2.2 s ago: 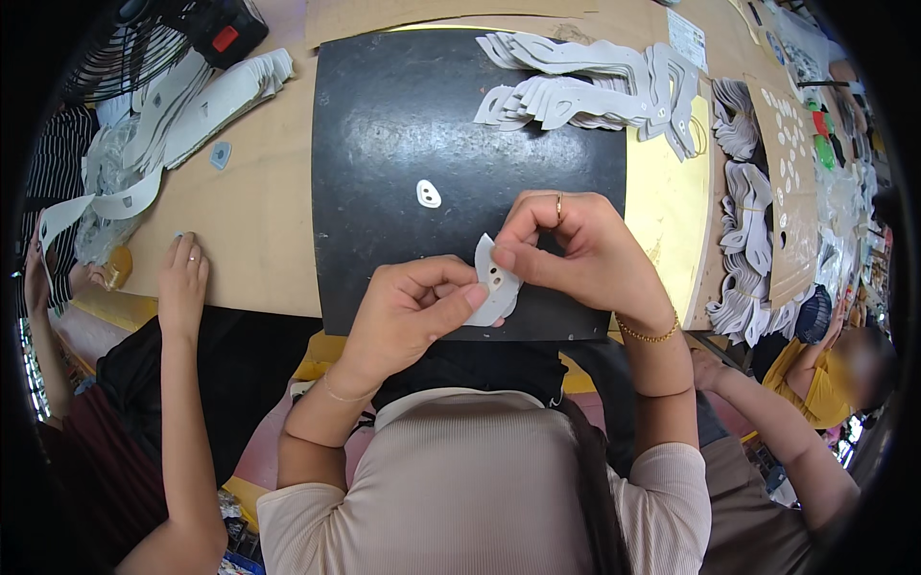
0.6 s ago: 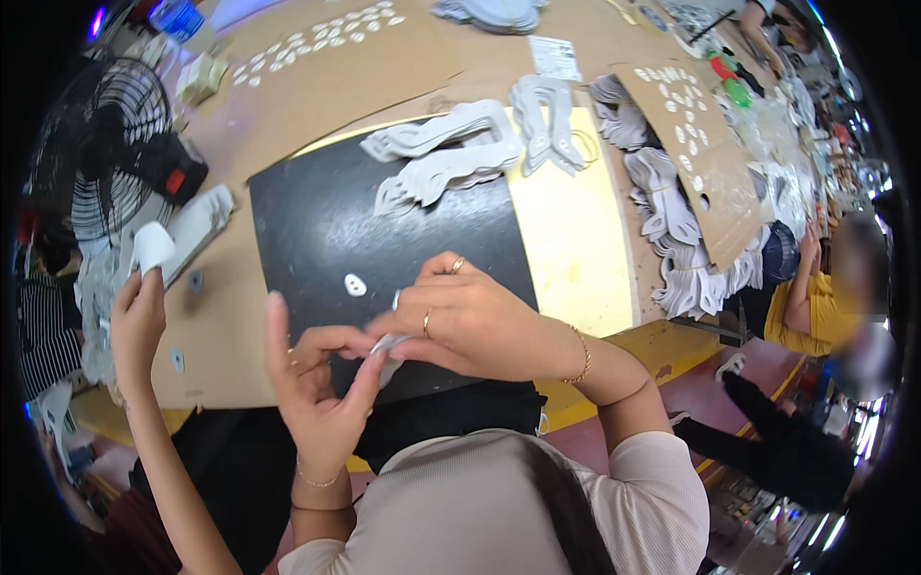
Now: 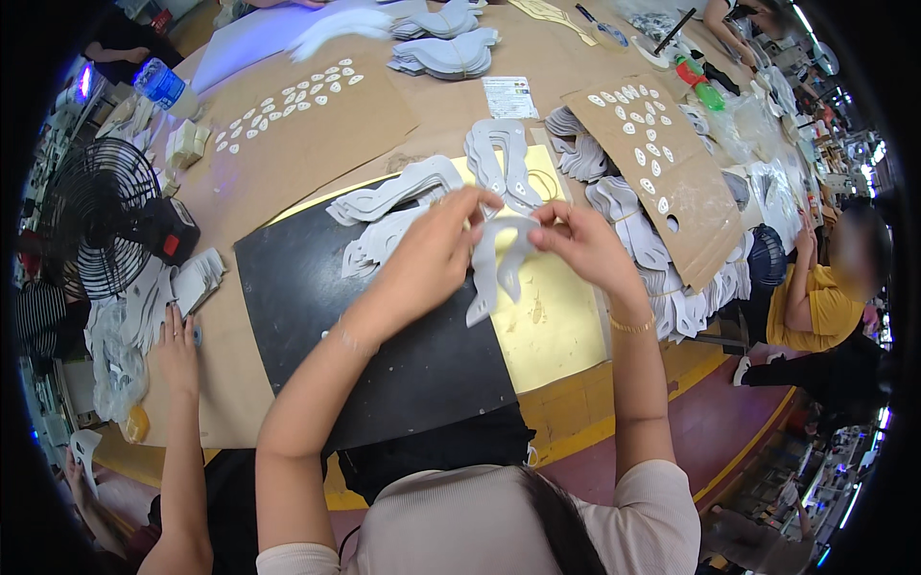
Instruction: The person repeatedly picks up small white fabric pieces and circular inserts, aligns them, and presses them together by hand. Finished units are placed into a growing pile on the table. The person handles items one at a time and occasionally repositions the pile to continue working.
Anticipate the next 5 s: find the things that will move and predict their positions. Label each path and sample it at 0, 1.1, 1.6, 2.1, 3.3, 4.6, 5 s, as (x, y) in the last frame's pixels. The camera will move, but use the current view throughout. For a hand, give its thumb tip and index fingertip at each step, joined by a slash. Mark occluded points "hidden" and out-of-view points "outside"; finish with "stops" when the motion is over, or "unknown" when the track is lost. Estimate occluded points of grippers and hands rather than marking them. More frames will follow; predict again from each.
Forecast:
light grey wavy fabric strip with insert: (507, 230) hidden (507, 152) stops
small white oval two-hole insert: (328, 341) (328, 341) (328, 341) (335, 341) (363, 349) stops
light grey wavy fabric strip: hidden hidden (405, 188) (434, 185) (368, 317) (365, 323) (364, 323)
left hand: (477, 233)/(492, 211) (299, 277)/(293, 251) (334, 351)/(339, 321) (335, 353)/(334, 331) (347, 364)/(339, 365) stops
right hand: (530, 236)/(527, 228) (407, 187)/(401, 168) (405, 195)/(403, 181) (419, 197)/(413, 187) (366, 336)/(358, 323) stops

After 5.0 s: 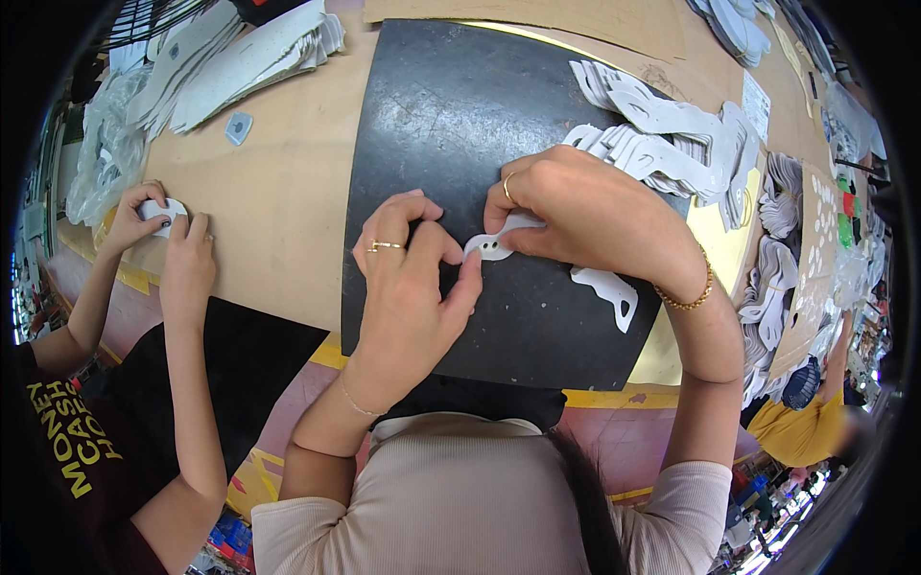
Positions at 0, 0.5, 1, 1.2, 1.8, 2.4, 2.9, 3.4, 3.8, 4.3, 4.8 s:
small white oval two-hole insert: (489, 246) (489, 243) (495, 242) (496, 241) (501, 256) stops
light grey wavy fabric strip: (521, 223) (522, 220) (525, 219) (525, 217) (517, 266) (524, 268) (523, 267) (527, 263) (530, 256) (531, 261) (524, 264)
left hand: (465, 260)/(449, 255) (495, 329)/(497, 310) (509, 315)/(510, 298) (508, 316)/(509, 300) (481, 329)/(513, 292) (485, 329)/(503, 296) (487, 329)/(504, 298) (483, 330)/(504, 295) (482, 327)/(495, 301) (475, 322)/(484, 302) (469, 322)/(486, 302)
right hand: (517, 241)/(507, 222) (518, 236)/(507, 219) (519, 237)/(509, 216) (520, 236)/(509, 214) (529, 261)/(534, 248) (534, 256)/(540, 251) (533, 255)/(538, 252) (545, 286)/(521, 251) (545, 289)/(521, 252) (551, 284)/(513, 248) (548, 283)/(506, 250)

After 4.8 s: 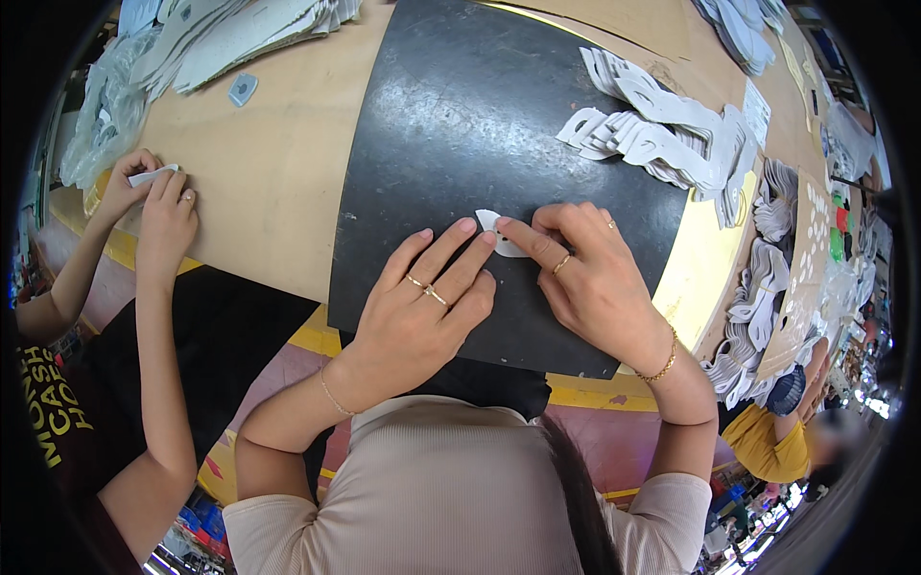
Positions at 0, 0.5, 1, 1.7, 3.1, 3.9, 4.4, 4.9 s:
light grey wavy fabric strip: (521, 241) (555, 231) (562, 236) (559, 238) (529, 247) (527, 246) (524, 248) (556, 234)
light grey wavy fabric strip: hidden hidden (625, 285) (623, 286) (588, 282) (584, 284) (583, 287) (591, 271)
left hand: (461, 300)/(480, 278) (462, 290)/(483, 268) (473, 210)/(466, 199) (472, 217)/(463, 202) (474, 292)/(492, 248) (477, 293)/(493, 249) (479, 288)/(494, 254) (466, 277)/(452, 225)
right hand: (544, 263)/(504, 225) (544, 285)/(520, 234) (524, 299)/(514, 245) (521, 299)/(511, 245) (510, 212)/(524, 206) (523, 222)/(535, 216) (520, 225)/(529, 211) (590, 291)/(593, 270)

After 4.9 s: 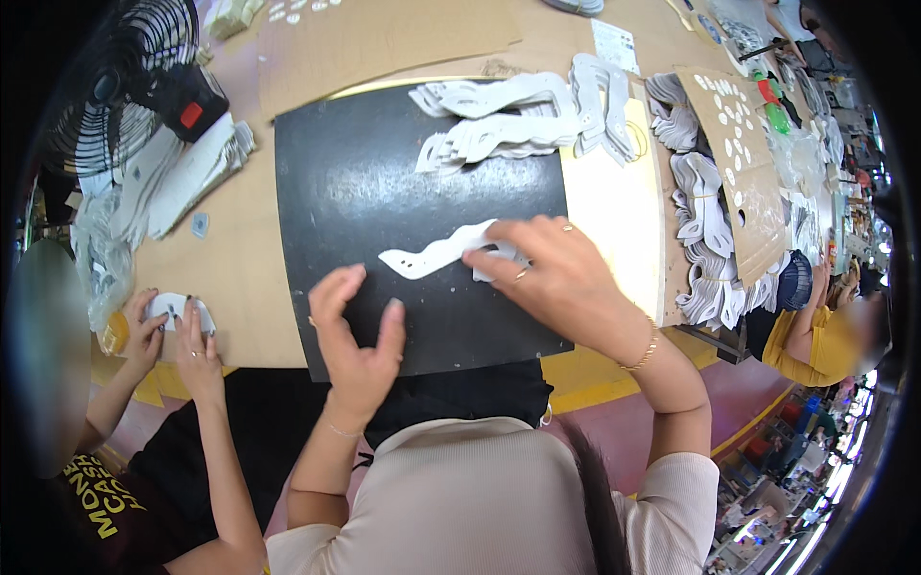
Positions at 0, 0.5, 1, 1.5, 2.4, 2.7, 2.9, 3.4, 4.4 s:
light grey wavy fabric strip: (449, 247) (457, 242) (472, 254) stops
light grey wavy fabric strip: (494, 263) (460, 276) (457, 311) (446, 310) (439, 320) (449, 317) (447, 330) (466, 339) (476, 308)
left hand: (402, 310)/(364, 274) (412, 293)/(428, 262) (386, 297)/(406, 270) (398, 14)/(389, 13) outside/(385, 3) (361, 18)/(350, 26) (374, 225)/(359, 227) (429, 321)/(422, 307) (418, 318)/(408, 310)
right hand: (503, 280)/(492, 262) (505, 279)/(494, 264) (475, 337)/(465, 316) (453, 334)/(443, 314) (448, 340)/(436, 313) (452, 336)/(445, 307) (460, 331)/(460, 322) (481, 337)/(474, 330) (452, 301)/(460, 306)

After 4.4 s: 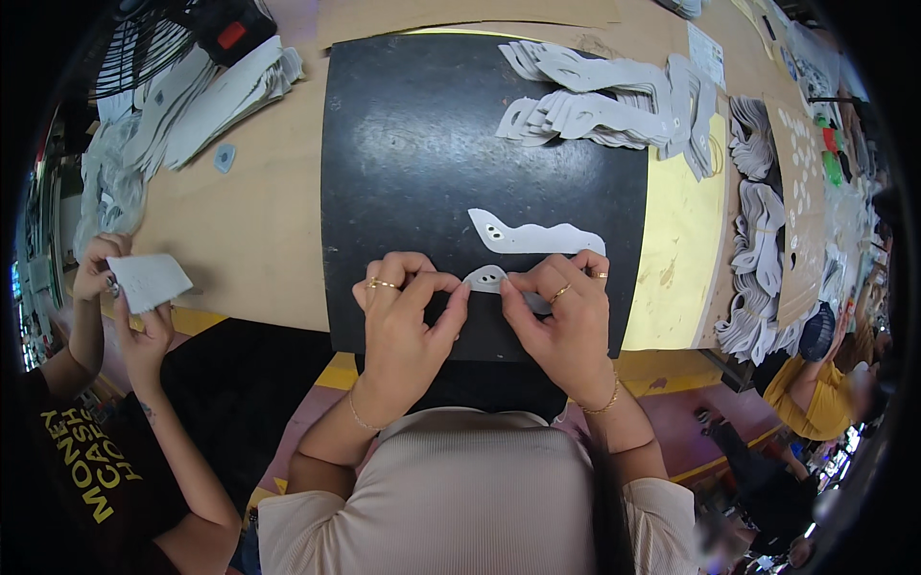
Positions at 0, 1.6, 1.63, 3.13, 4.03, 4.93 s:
light grey wavy fabric strip: (530, 296) (532, 292) (531, 290) (516, 276) (521, 264) (516, 303)
small white oval two-hole insert: (488, 279) (492, 280) (492, 279) (493, 274) (505, 268) (492, 283)
left hand: (462, 295)/(454, 285) (464, 343)/(475, 331) (466, 343)/(476, 329) (475, 331)/(495, 287) (496, 325)/(502, 281) (467, 341)/(488, 297)
right hand: (506, 284)/(515, 292) (510, 290)/(521, 285) (511, 291)/(522, 284) (522, 276)/(527, 272) (523, 268)/(537, 263) (513, 287)/(522, 283)

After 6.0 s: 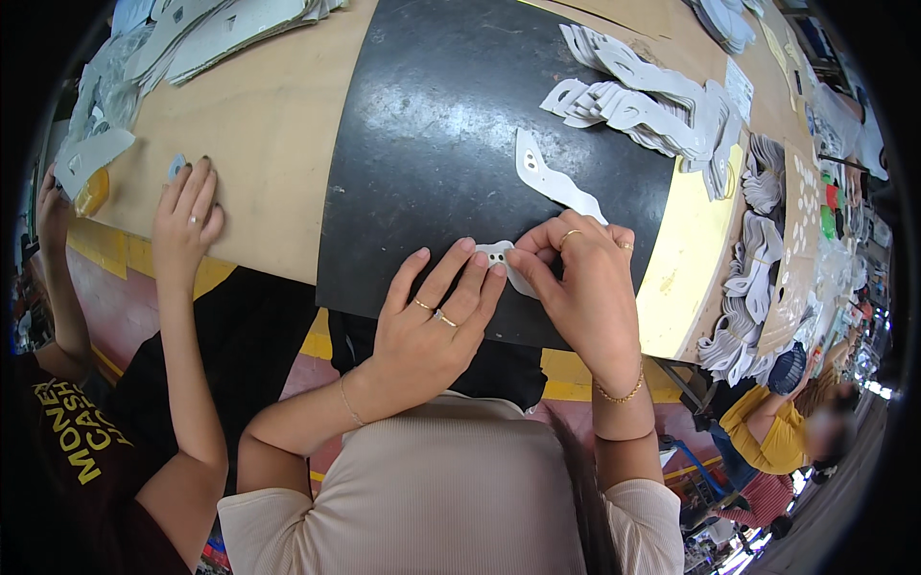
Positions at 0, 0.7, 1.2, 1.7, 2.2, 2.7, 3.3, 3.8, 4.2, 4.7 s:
light grey wavy fabric strip: (521, 283) (529, 296) (529, 300) (529, 300) (530, 300) (495, 242) (522, 298) (521, 294) (512, 289) (510, 289)
left hand: (458, 313)/(497, 271) (456, 305)/(501, 266) (471, 306)/(494, 274) (468, 304)/(494, 273) (469, 305)/(490, 276) (472, 304)/(485, 282) (472, 304)/(487, 277) (452, 293)/(474, 286) (472, 247)/(474, 214) (475, 254)/(479, 218)
right hand: (513, 254)/(528, 261) (526, 246)/(529, 234) (526, 249)/(529, 238) (543, 250)/(521, 232) (550, 261)/(518, 245) (523, 285)/(514, 265) (547, 289)/(531, 249) (538, 285)/(529, 248) (535, 293)/(528, 246) (541, 298)/(527, 245)

